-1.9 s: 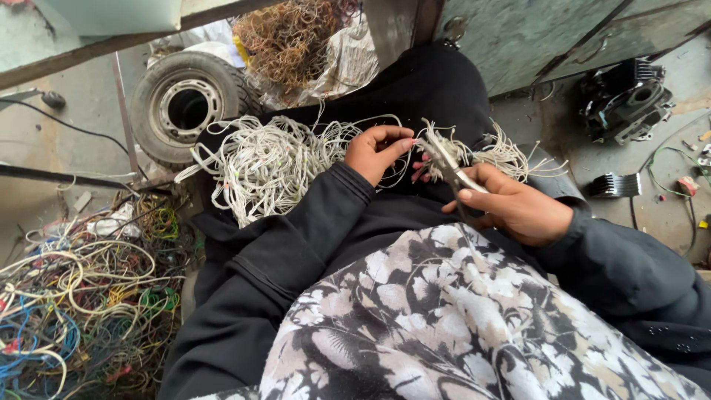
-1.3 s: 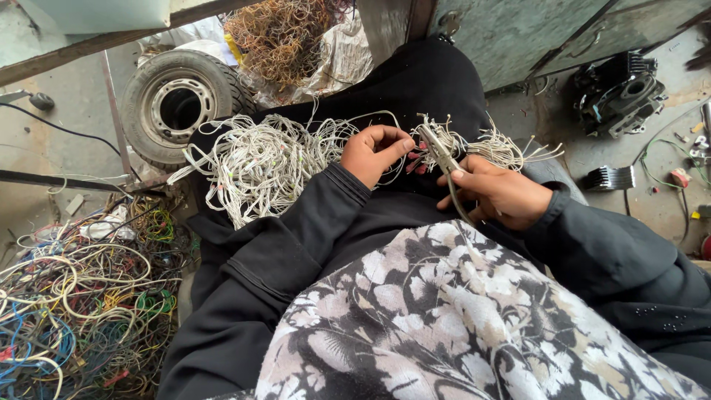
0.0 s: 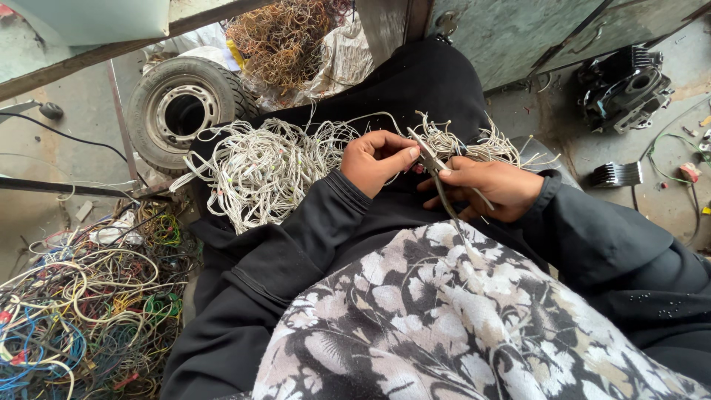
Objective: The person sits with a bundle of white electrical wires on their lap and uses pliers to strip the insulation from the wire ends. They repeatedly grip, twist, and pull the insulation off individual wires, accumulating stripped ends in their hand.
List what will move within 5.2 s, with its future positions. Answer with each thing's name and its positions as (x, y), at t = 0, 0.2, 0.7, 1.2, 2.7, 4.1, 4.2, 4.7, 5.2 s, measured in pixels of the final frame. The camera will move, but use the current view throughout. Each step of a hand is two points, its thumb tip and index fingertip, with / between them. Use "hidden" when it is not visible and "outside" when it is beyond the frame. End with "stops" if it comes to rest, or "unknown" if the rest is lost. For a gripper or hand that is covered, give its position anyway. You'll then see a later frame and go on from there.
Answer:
metal long-nose pliers: (434, 166) (433, 163) (435, 161) (428, 159) (455, 160) (441, 172) (445, 173) (441, 176) (442, 171)
left hand: (415, 151)/(416, 145) (417, 156)/(417, 152) (416, 160)/(418, 153) (410, 157)/(413, 151) (286, 57)/(278, 38) (403, 144)/(400, 140) (402, 141)/(398, 142) (407, 146)/(408, 144) (423, 170)/(426, 158)
right hand: (443, 171)/(427, 176) (444, 168)/(426, 174) (445, 170)/(424, 166) (439, 158)/(426, 170) (466, 179)/(437, 166) (453, 193)/(436, 182) (456, 190)/(438, 178) (454, 192)/(435, 182) (450, 184)/(432, 177)

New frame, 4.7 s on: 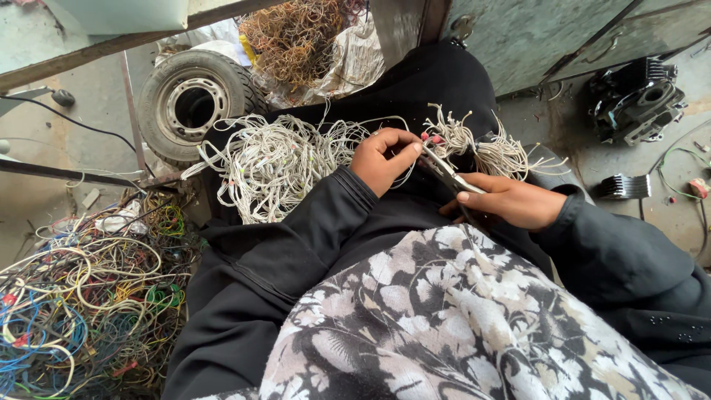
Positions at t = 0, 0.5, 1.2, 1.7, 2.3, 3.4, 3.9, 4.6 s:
metal long-nose pliers: (451, 179) (453, 173) (452, 164) (448, 162) (450, 168) (466, 145) (467, 153) (464, 154)
tied bundle of white wires: (475, 148) (480, 147) (486, 146) (485, 146) (487, 145) (499, 128) (498, 139) (479, 142)
left hand: (419, 147)/(420, 145) (435, 172)/(438, 159) (434, 166)/(441, 153) (432, 160)/(440, 148) (437, 163)/(446, 151) outside (447, 165)/(455, 129) (439, 149)/(423, 126)
right hand: (464, 195)/(445, 184) (460, 187)/(441, 179) (447, 185)/(457, 196) (455, 170)/(434, 180) (441, 183)/(449, 203) (463, 158)/(440, 148) (466, 169)/(442, 159) (467, 173)/(437, 171)

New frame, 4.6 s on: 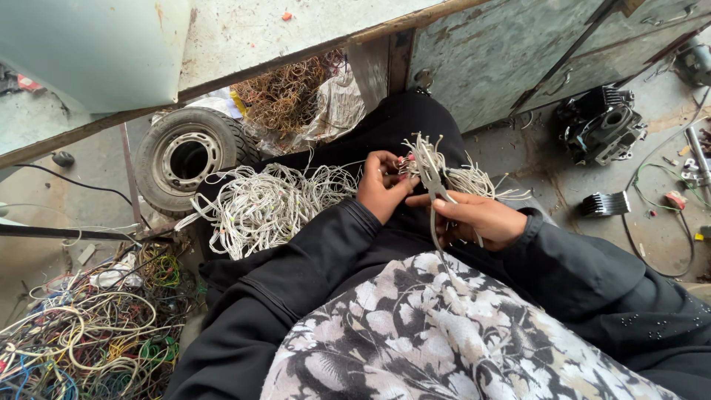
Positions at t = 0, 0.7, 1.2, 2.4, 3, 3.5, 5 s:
metal long-nose pliers: (433, 184) (435, 182) (455, 151) (459, 144) (439, 199) (433, 201) (428, 187)
left hand: (413, 181)/(397, 161) (412, 188)/(420, 175) (411, 195)/(406, 173) (408, 192)/(414, 183) (396, 169)/(392, 157) (404, 171)/(404, 162) (412, 188)/(413, 179)
right hand: (437, 202)/(412, 202) (445, 197)/(419, 207) (454, 163)/(425, 169) (456, 151)/(428, 154) (447, 212)/(426, 211) (440, 214)/(425, 220) (425, 201)/(430, 214)

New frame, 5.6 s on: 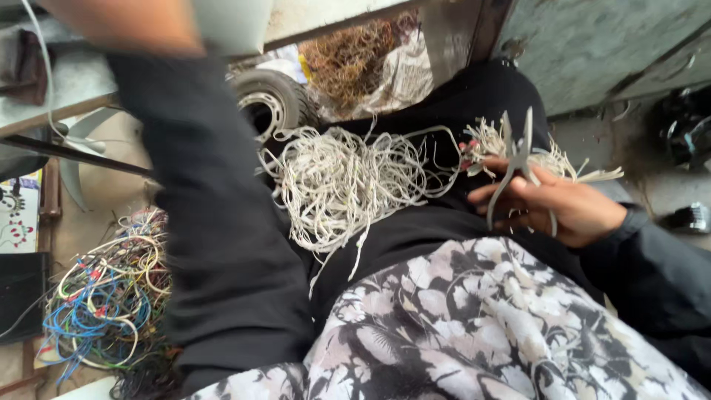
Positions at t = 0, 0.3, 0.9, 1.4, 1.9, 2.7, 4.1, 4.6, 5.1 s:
metal long-nose pliers: (518, 162) (533, 154) (499, 181) (502, 178) (513, 164) (492, 175) (489, 178) (494, 166) (496, 159)
tied bundle of white wires: (519, 156) (515, 157) (519, 160) (521, 159) (523, 155) (511, 150) (514, 148) (507, 147) (507, 146)
right hand: (517, 179)/(489, 162) (529, 173)/(503, 155) (505, 199)/(479, 184) (505, 192)/(487, 191) (511, 177)/(494, 175) (509, 196)/(494, 190) (514, 199)/(501, 197) (514, 178)/(505, 189) (518, 169)/(507, 182)

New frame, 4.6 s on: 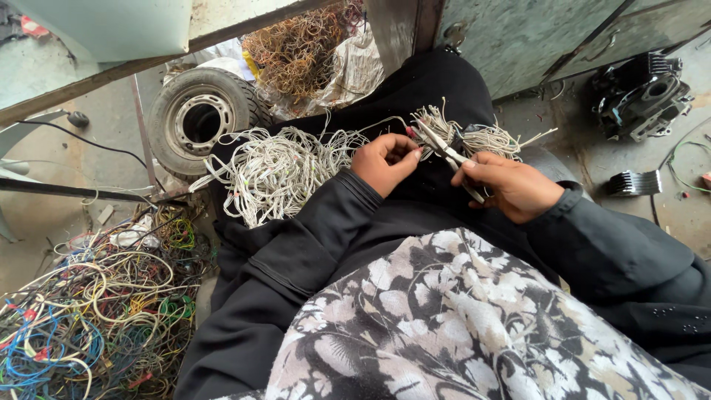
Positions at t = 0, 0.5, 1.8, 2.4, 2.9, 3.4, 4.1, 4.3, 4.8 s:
metal long-nose pliers: (450, 154) (451, 148) (440, 165) (448, 169) (450, 178) (458, 173) (449, 168) (442, 175) (443, 181)
tied bundle of white wires: (461, 136) (460, 135) (467, 147) (471, 150) (468, 151) (476, 161) (467, 155) (455, 145) (462, 144)
left hand: (418, 155)/(416, 149) (428, 162)/(429, 154) (424, 167)/(427, 157) (432, 173)/(436, 162) (415, 144)/(419, 136) (76, 19)/(36, 5) (415, 159)/(413, 149) (405, 138)/(408, 125) (408, 134)/(410, 121)
right hand: (470, 165)/(462, 177) (473, 156)/(463, 170) (469, 169)/(460, 185) (452, 182)/(447, 190) (451, 191)/(438, 190) (471, 190)/(446, 184) (462, 187)/(438, 181) (456, 194)/(434, 188) (452, 198)/(435, 192)

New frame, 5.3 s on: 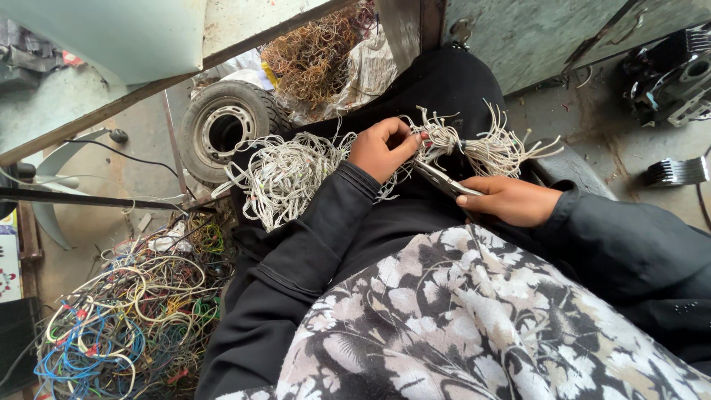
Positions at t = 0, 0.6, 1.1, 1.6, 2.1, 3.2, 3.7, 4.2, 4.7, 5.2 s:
metal long-nose pliers: (452, 188) (462, 172) (461, 175) (464, 174) (455, 163) (469, 128) (470, 121) (467, 162) (458, 182) (461, 182)
tied bundle of white wires: (463, 146) (473, 148) (467, 147) (464, 148) (477, 151) (467, 149) (470, 141) (466, 149) stops
left hand: (419, 139)/(409, 141) (424, 159)/(431, 135) (417, 143)/(420, 133) (417, 145)/(417, 140) (431, 158)/(431, 142) (436, 164)/(430, 155) (436, 153)/(434, 144) (424, 144)/(426, 137) (431, 143)/(424, 145) (422, 149)/(428, 138)
right hand: (459, 200)/(453, 203) (479, 187)/(466, 195) (472, 190)/(465, 192) (479, 191)/(465, 190) (470, 180)/(446, 171) (475, 147)/(453, 142) (475, 141)/(452, 138) (485, 183)/(457, 174) (473, 195)/(456, 198) (477, 195)/(459, 199)

